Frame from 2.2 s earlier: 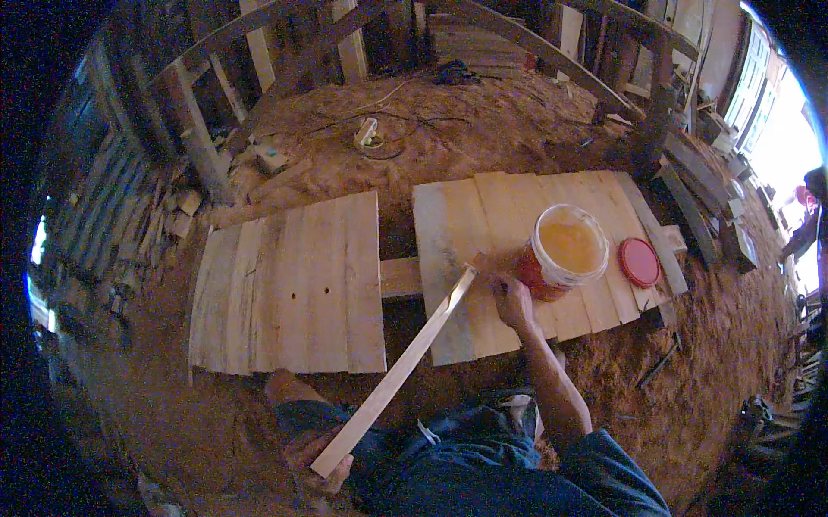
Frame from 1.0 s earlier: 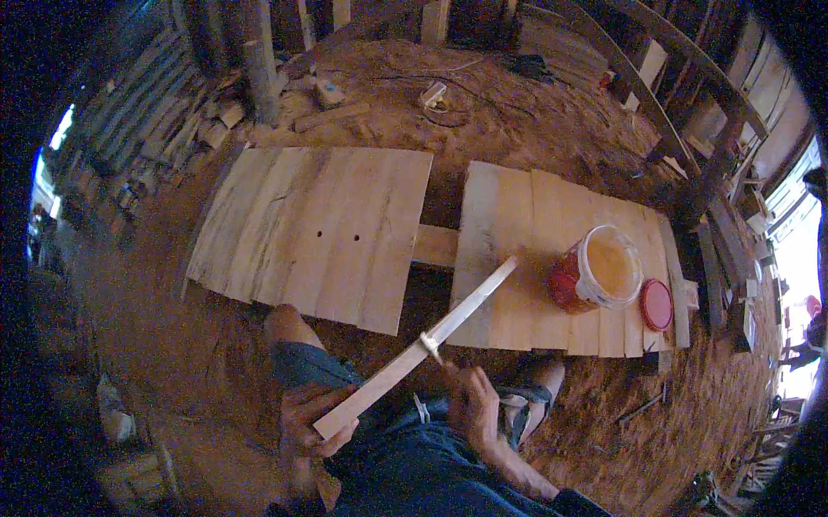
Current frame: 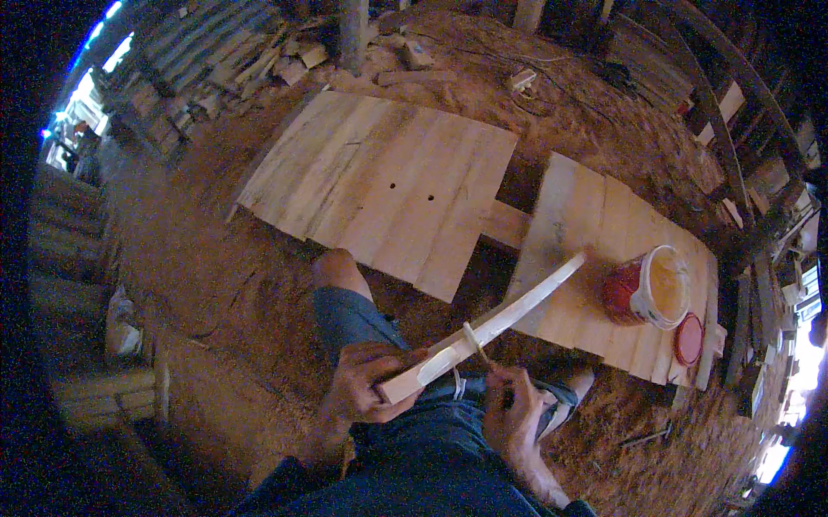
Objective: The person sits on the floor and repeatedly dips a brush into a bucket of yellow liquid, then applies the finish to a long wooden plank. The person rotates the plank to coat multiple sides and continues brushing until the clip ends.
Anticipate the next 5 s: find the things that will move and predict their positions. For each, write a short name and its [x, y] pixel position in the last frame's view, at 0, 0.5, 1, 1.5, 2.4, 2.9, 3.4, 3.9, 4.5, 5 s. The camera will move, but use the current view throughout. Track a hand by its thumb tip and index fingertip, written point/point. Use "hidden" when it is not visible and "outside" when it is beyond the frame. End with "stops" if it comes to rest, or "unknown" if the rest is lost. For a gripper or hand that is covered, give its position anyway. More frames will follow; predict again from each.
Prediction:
light wooden plank: [489, 328] [485, 329] [495, 323] [473, 312] [473, 288] [485, 274] [480, 280] [549, 308] [527, 286] [507, 284]
small thin brush: [481, 350] [402, 407] [583, 278] [569, 276] [603, 269] [646, 267] [623, 285] [676, 288] [612, 268] [545, 267]
left hand: [417, 389]/[419, 354] [416, 395]/[420, 360] [407, 381]/[402, 369] [372, 370]/[362, 351] [350, 324]/[324, 302] [325, 317]/[311, 291] [353, 340]/[343, 310] [441, 401]/[435, 345] [419, 369]/[377, 323] [400, 364]/[358, 335]
right hand: [492, 378]/[495, 376] [429, 427]/[427, 419] [583, 286]/[582, 289] [573, 291]/[573, 293] [606, 282]/[601, 281] [647, 269]/[651, 267] [623, 289]/[623, 288] [675, 292]/[675, 294] [611, 287]/[605, 279] [535, 290]/[540, 288]

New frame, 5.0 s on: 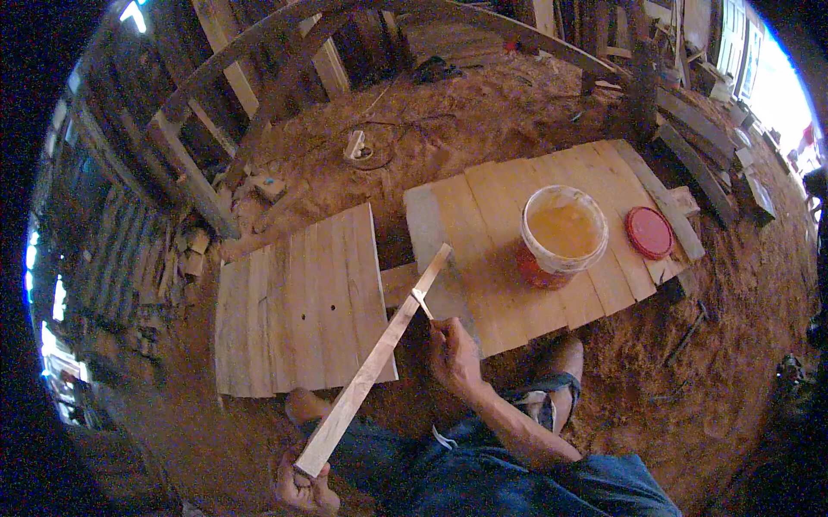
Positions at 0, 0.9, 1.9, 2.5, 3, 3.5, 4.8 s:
light wooden plank: [378, 358] [377, 362] [373, 369] [370, 373] [369, 376] [372, 371] [370, 352]
small thin brush: [427, 310] [417, 330] [393, 390] [373, 427] [369, 464] [360, 476] [449, 253]
left hand: [320, 461]/[295, 453] [321, 468]/[291, 457] [330, 469]/[309, 451] [331, 472]/[314, 450] [340, 471]/[318, 448] [331, 467]/[310, 445] [307, 454]/[289, 453]
right hand: [431, 334]/[437, 328] [429, 350]/[428, 343] [413, 406]/[408, 399] [405, 444]/[403, 441] [390, 470]/[398, 474] [395, 482]/[403, 488] [455, 261]/[457, 259]

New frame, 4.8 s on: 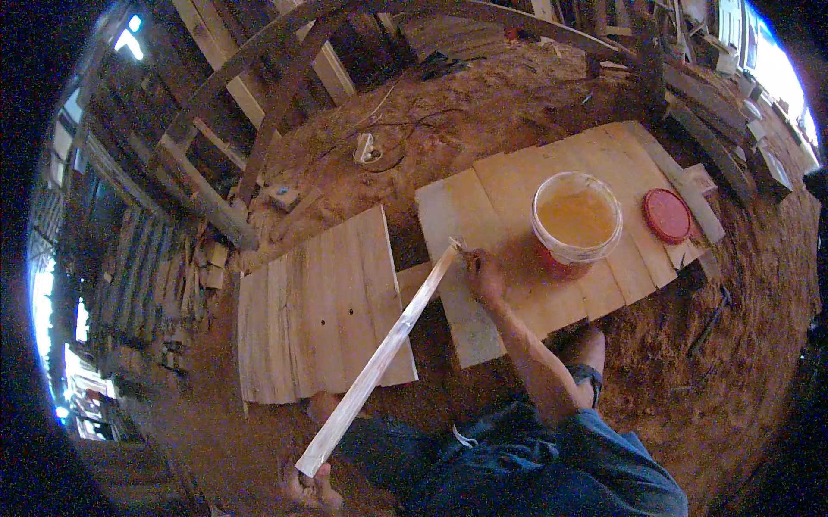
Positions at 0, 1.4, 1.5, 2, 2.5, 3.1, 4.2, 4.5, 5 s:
light wooden plank: [383, 355] [384, 353] [385, 355] [381, 357] [382, 359] [385, 362] [380, 374] [373, 380] [370, 384]
small thin brush: [462, 249] [468, 249] [466, 258] [467, 251] [467, 269] [453, 280] [392, 415] [378, 461] [415, 413]
left hand: [322, 459]/[306, 457] [317, 461]/[303, 458] [320, 458]/[304, 456] [317, 463]/[304, 459] [310, 464]/[294, 459] [315, 472]/[288, 471] [327, 464]/[316, 448] stops
right hand: [468, 257]/[470, 256] [472, 258]/[473, 257] [471, 271]/[473, 270] [476, 258]/[479, 258] [468, 285]/[469, 285] [468, 294]/[468, 294] [424, 411]/[422, 413] [408, 471]/[415, 476] [435, 424]/[436, 425]

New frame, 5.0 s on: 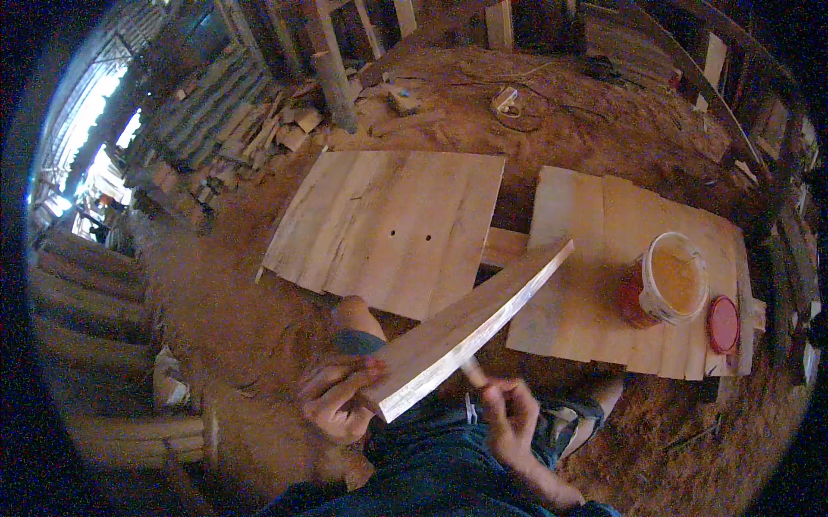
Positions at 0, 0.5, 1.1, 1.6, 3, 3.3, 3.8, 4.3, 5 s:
light wooden plank: [466, 326] [467, 342] [459, 341] [493, 254] [493, 248] [495, 249] [495, 251] [507, 248] [507, 248]
small thin brush: [474, 372] [547, 362] [583, 399] [583, 405] [583, 403] [584, 404] [582, 404] [654, 359] [655, 270]
grey-stained wooden plank: [550, 230] [550, 230] [550, 230] [550, 230] [550, 230] [550, 230] [550, 230] [546, 257] [560, 286]
left hand: [375, 387]/[375, 368] [368, 395]/[325, 366] [369, 412]/[369, 398] [481, 347]/[483, 330] [488, 335]/[489, 329] [489, 333]/[490, 326] [485, 330]/[489, 324] [521, 338]/[528, 335] [471, 364]/[467, 346]
right hand: [487, 392]/[486, 394] [550, 380]/[545, 383] [585, 416]/[579, 416] [582, 418]/[580, 419] [585, 419]/[587, 420] [583, 421]/[585, 421] [580, 422]/[583, 421] [650, 378]/[648, 376] [647, 278]/[649, 276]

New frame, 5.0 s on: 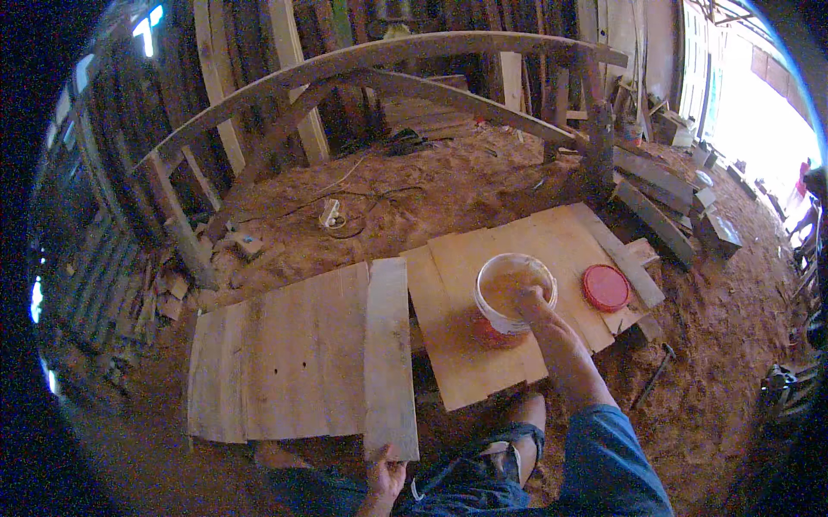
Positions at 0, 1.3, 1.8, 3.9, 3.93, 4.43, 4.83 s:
small thin brush: [512, 290] [536, 275] [470, 322] [419, 419] [422, 409] [412, 434] [407, 445]
grey-stained wooden plank: [389, 358] [395, 403] [392, 408] [385, 415] stops
left hand: [389, 449]/[380, 437] [340, 496]/[328, 488] [352, 498]/[341, 483] [359, 495]/[342, 473] [358, 495]/[342, 473] [359, 494]/[341, 471] [366, 501]/[350, 475]
right hand: [509, 300]/[510, 297] [539, 290]/[541, 290] [482, 338]/[481, 335] [443, 424]/[442, 422] [444, 416]/[444, 414] [434, 435]/[435, 429] [424, 456]/[426, 456]

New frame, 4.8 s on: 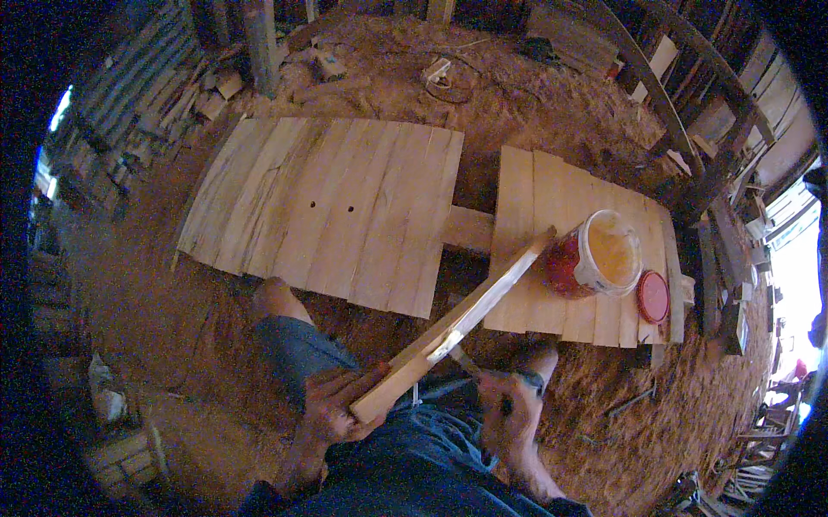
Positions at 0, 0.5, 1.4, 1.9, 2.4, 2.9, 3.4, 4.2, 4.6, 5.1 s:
small thin brush: [466, 362] [418, 392] [526, 259] [523, 267] [534, 254] [534, 255] [527, 257] [613, 233] [606, 238] [597, 244]
grey-stained wooden plank: [455, 323] [454, 330] [418, 326] [406, 321] [409, 313] [406, 311] [389, 310] [397, 288] [408, 282] [428, 274]
left hand: [385, 408]/[381, 372] [387, 412]/[384, 371] [318, 406]/[311, 379] [300, 395]/[296, 375] [290, 390]/[289, 376] [286, 385]/[286, 375] [268, 378]/[257, 355] [276, 344]/[270, 315] [286, 349]/[261, 310] [270, 317]/[266, 262]
right hand: [479, 382]/[482, 383] [437, 424]/[435, 419] [528, 276]/[530, 273] [527, 284]/[528, 281] [541, 269]/[542, 268] [540, 273]/[539, 268] [539, 278]/[538, 273] [607, 241]/[611, 241] [578, 262]/[581, 261] [602, 249]/[606, 247]

